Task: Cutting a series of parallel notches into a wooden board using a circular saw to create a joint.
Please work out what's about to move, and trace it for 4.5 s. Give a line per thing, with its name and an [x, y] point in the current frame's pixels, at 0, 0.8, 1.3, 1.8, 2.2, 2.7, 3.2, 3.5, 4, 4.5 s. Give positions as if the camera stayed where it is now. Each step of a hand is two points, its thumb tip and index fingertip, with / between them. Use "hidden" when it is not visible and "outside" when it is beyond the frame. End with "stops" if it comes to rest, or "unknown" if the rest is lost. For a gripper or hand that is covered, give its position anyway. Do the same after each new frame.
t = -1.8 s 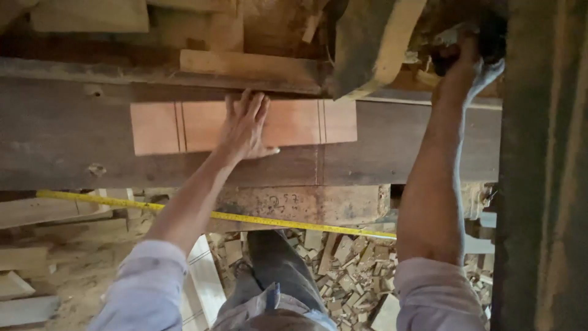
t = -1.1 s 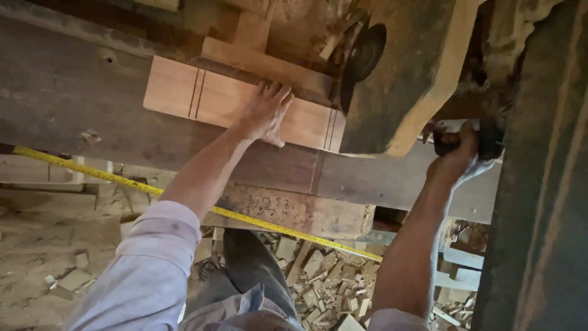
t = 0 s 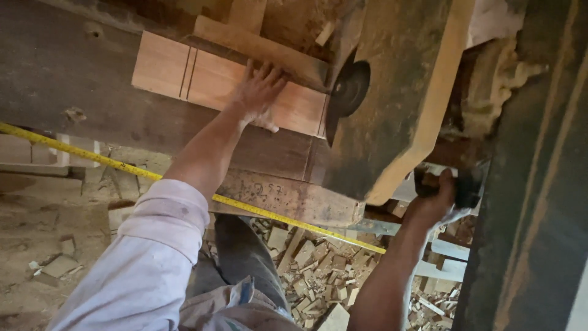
sliding circular saw with guard and handle: [397, 101] [400, 87] [402, 66] [397, 105] [387, 128] [401, 73] [400, 71] [399, 96] [387, 132] [400, 73]
left hand: [278, 133]/[289, 76] [277, 132]/[289, 77] [275, 105]/[286, 83] [279, 133]/[291, 77] stops
right hand: [443, 172]/[464, 182] [450, 151]/[451, 162] [460, 125]/[450, 137] [444, 175]/[440, 191] [437, 211]/[436, 216] [453, 136]/[450, 151] [454, 135]/[457, 145] [445, 165]/[455, 170] [431, 217]/[442, 218] [451, 136]/[455, 146]

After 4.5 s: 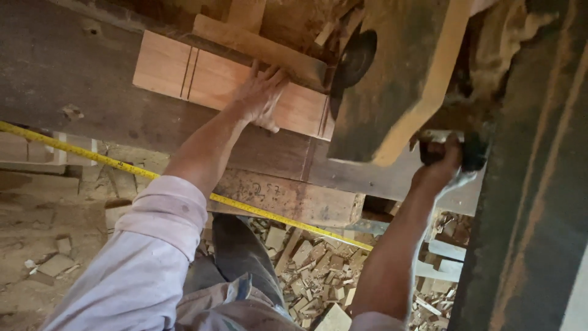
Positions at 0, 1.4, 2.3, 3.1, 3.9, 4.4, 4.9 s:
reddish notched wooden board: [246, 88] [245, 89] [248, 88] [246, 89] [237, 124] [217, 173] [218, 192]
sliding circular saw with guard and handle: [399, 75] [385, 120] [397, 91] [387, 118] [410, 37] [391, 73] [391, 73]
left hand: [276, 134]/[290, 80] [277, 133]/[289, 81] [277, 134]/[288, 81] [278, 134]/[288, 83] [257, 167]/[276, 119] [254, 183]/[251, 177] [254, 202]/[259, 191]
right hand: [449, 139]/[452, 149] [433, 202]/[439, 203] [443, 162]/[450, 170] [432, 201]/[438, 205] [466, 82]/[459, 94] [288, 208]/[302, 193] [274, 223]/[285, 213]

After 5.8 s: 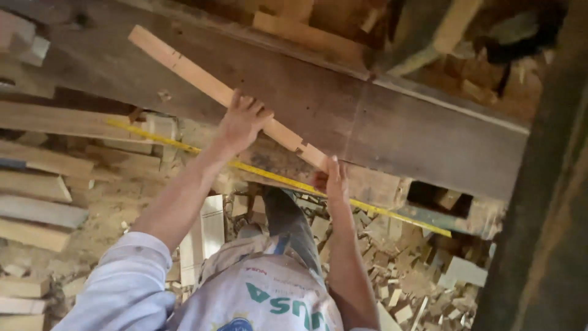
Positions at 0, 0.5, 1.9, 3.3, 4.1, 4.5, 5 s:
reddish notched wooden board: [235, 101] [228, 97] [222, 103] [258, 116] [286, 83] [300, 67] [297, 71]
sliding circular saw with guard and handle: [434, 28] [434, 28] [434, 28] [434, 28] [434, 28] outside outside
left hand: [265, 120]/[266, 116] [294, 161]/[299, 147] [229, 111]/[182, 96] [234, 115]/[234, 126] [304, 122]/[313, 80] [327, 105]/[334, 57] [323, 107]/[338, 57]
right hand: [334, 157]/[330, 160] [334, 157]/[329, 159] [314, 177]/[320, 165] [325, 193]/[340, 179] [414, 142]/[424, 138] [529, 37]/[560, 33] [523, 27]/[550, 27]

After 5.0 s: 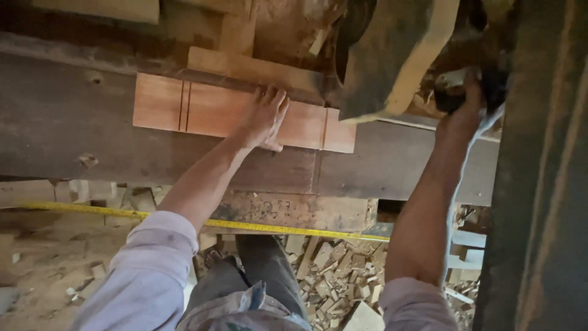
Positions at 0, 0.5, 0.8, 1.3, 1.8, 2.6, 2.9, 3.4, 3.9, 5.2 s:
reddish notched wooden board: [245, 116] [245, 115] [245, 115] [241, 113] [241, 113] [240, 114] [243, 113] [241, 113] [240, 114] [198, 172]
sliding circular saw with guard and handle: [393, 51] [392, 64] [392, 70] [388, 91] [387, 130] [387, 130] [386, 119] [383, 147] [385, 134] [391, 106]
left hand: [279, 150]/[287, 97] [275, 148]/[283, 103] [276, 149]/[284, 101] [272, 124]/[285, 105] [282, 149]/[286, 93] [280, 151]/[288, 97] [280, 150]/[287, 96] [281, 148]/[284, 98] [278, 147]/[287, 104] [241, 197]/[232, 172]
right hand: [467, 74]/[491, 74] [464, 112]/[467, 118] [462, 121]/[467, 127] [458, 147]/[452, 152] [448, 198]/[451, 200] [444, 192]/[459, 197] [449, 174]/[464, 176] [440, 220]/[457, 208] [449, 203]/[452, 210] [289, 229]/[302, 209]

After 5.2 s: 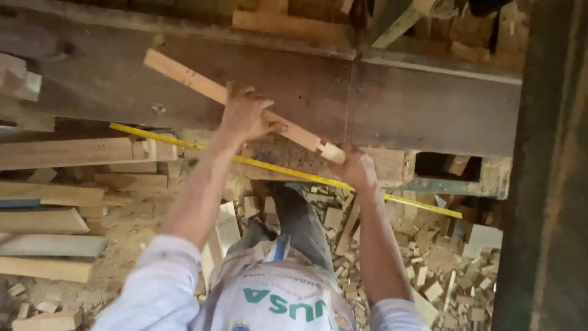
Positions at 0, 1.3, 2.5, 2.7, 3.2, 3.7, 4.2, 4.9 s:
reddish notched wooden board: [244, 107] outside [191, 189] [232, 165] [266, 94] [276, 60] [279, 57] [283, 59]
sliding circular saw with guard and handle: [400, 18] [400, 18] [400, 18] [400, 18] [400, 18] [400, 18] outside outside
left hand: [281, 127]/[272, 105] outside [222, 213]/[176, 159] [256, 189]/[252, 134] [290, 126]/[286, 76] [304, 92]/[298, 40] [304, 91]/[310, 37] [312, 93]/[316, 40]
right hand: [325, 164]/[337, 148] outside [323, 255]/[324, 240] [328, 249]/[335, 238] [342, 220]/[368, 196] [408, 99]/[411, 98] outside outside

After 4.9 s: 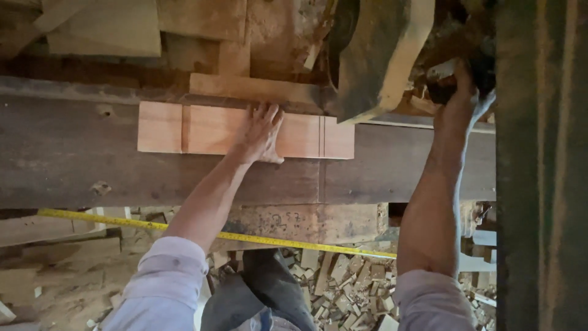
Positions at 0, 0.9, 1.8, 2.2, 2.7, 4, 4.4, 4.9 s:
reddish notched wooden board: [246, 132] [249, 138] [245, 138] [200, 165] [146, 198] [249, 132] stops
sliding circular saw with guard and handle: [381, 53] [387, 83] [386, 84] [145, 240] [225, 82] [389, 74] [388, 75] [384, 110]
left hand: [280, 164]/[281, 112] [282, 136]/[285, 123] [280, 130]/[291, 113] [329, 118]/[341, 92] [313, 144]/[325, 101] [281, 131]/[289, 113] [280, 140]/[288, 116] [283, 136]/[289, 112]
right hand: [458, 63]/[477, 64] [465, 121]/[466, 132] [460, 133]/[456, 140] [439, 162]/[448, 156] [372, 235]/[387, 217] [465, 119]/[466, 126] [467, 122]/[464, 131] [463, 166]/[463, 179]

